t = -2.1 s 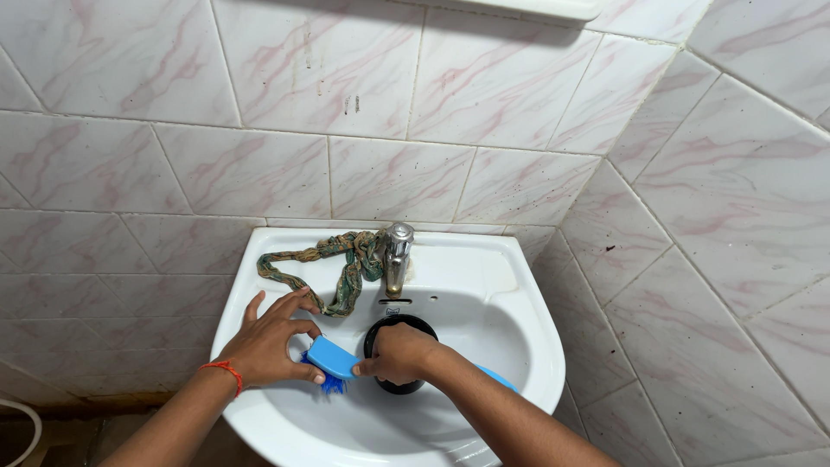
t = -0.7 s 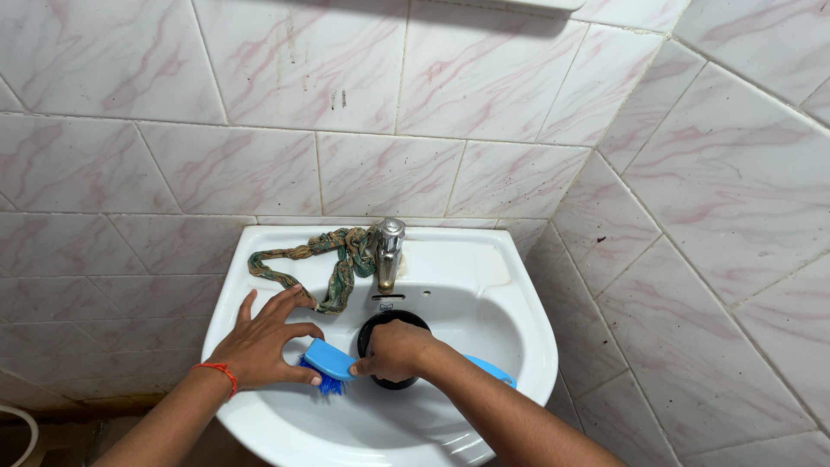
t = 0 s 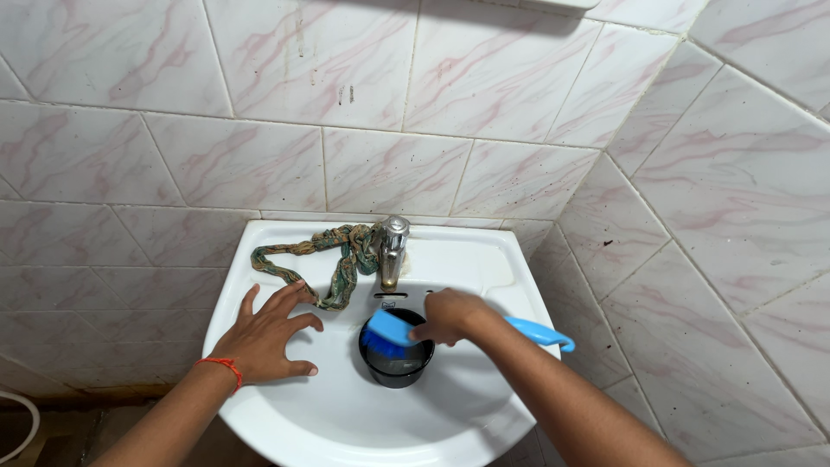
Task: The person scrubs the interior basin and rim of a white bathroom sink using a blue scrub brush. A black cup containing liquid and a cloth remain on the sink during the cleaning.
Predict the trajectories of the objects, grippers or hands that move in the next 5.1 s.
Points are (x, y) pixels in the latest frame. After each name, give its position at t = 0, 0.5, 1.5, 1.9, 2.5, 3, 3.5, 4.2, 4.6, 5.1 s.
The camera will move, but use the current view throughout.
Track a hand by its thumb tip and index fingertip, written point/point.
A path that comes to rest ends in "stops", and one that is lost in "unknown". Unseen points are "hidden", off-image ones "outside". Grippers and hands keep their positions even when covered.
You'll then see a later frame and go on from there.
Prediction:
blue scrub brush: (407, 335) (422, 343) (423, 336) (479, 396) (395, 416) (379, 410) (380, 410) (375, 412) (352, 401) (349, 402)
left hand: (313, 379)/(317, 337) (311, 358)/(322, 297) (308, 349)/(317, 294) (309, 342)/(317, 292) (309, 344)/(317, 293) (309, 343)/(317, 293) (308, 344)/(316, 292) (310, 345)/(318, 293) (315, 345)/(320, 292) (317, 341)/(322, 290)
right hand: (414, 339)/(445, 344) (446, 331)/(441, 333) (441, 330)/(442, 331) (497, 383)/(511, 381) (419, 413)/(441, 409) (400, 410)/(423, 407) (397, 413)/(418, 411) (392, 416)/(411, 413) (366, 407)/(394, 404) (365, 408)/(388, 409)

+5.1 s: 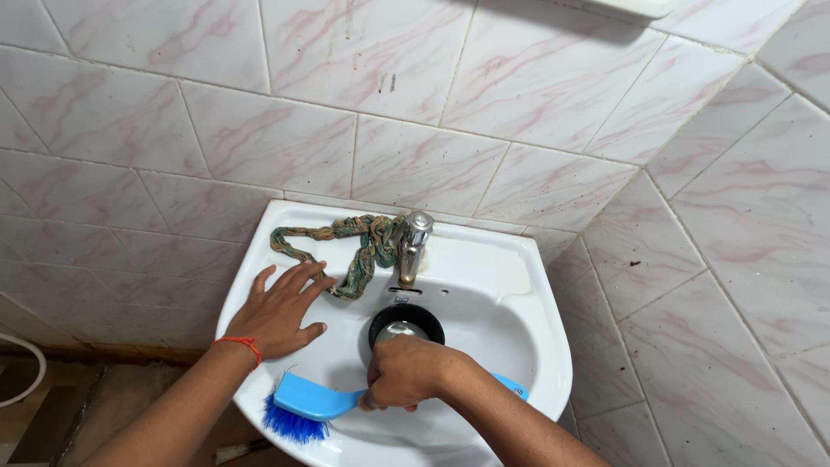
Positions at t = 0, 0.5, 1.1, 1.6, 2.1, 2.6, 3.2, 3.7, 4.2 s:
blue scrub brush: (350, 400) (341, 392) (407, 420) (376, 413) (327, 399) (291, 388) (283, 357) (305, 355) (295, 317)
left hand: (322, 331)/(331, 280) (323, 327)/(331, 279) (330, 312)/(331, 276) (328, 299)/(333, 277) (331, 304)/(334, 285) (332, 307)/(334, 287) (273, 249)/(295, 246) (277, 251)/(302, 247) (256, 236)/(295, 238)
right hand: (366, 407)/(388, 411) (354, 400)/(375, 399) (415, 417)/(450, 428) (382, 411)/(417, 414) (347, 408)/(375, 387) (307, 395)/(339, 379) (293, 369)/(330, 361) (311, 360)/(344, 360) (301, 328)/(338, 327)

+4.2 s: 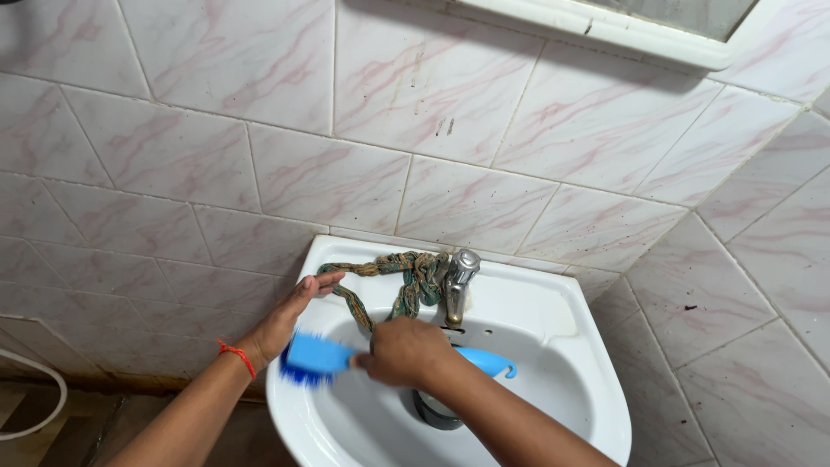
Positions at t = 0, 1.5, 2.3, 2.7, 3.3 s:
blue scrub brush: (348, 358) (461, 308) (478, 328) (457, 313) (422, 275)
green and brown cloth: (409, 279) (391, 291) (407, 334) (389, 384) (389, 384)
left hand: (312, 275)/(343, 275) (384, 304)/(367, 252) (396, 343)/(404, 320) (374, 326)/(379, 311) (358, 294)/(340, 246)
right hand: (354, 370)/(389, 369) (467, 313)/(489, 337) (482, 334)/(494, 353) (458, 328)/(455, 332) (419, 301)/(421, 309)

